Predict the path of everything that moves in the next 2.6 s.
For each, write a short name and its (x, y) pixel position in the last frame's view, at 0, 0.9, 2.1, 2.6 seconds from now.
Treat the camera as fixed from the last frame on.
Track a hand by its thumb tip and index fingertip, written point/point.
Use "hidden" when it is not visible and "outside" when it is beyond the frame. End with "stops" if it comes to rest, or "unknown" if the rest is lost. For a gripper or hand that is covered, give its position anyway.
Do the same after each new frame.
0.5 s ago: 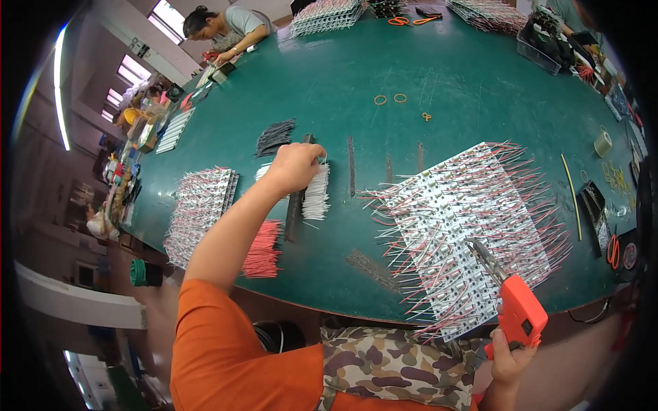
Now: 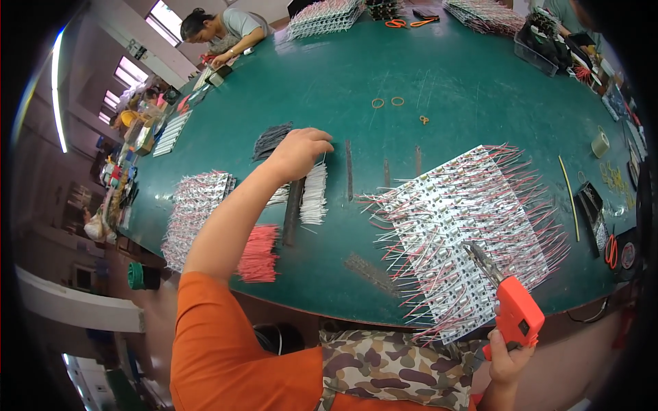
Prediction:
orange soldering gun: (515, 307) (516, 307) (517, 311) (532, 316)
left hand: (317, 152)/(329, 148) (315, 155)/(327, 152) (311, 185)/(314, 181) (307, 183)/(314, 176)
right hand: (496, 335)/(511, 309) (495, 335)/(510, 309) (497, 339)/(512, 314) (507, 342)/(526, 316)

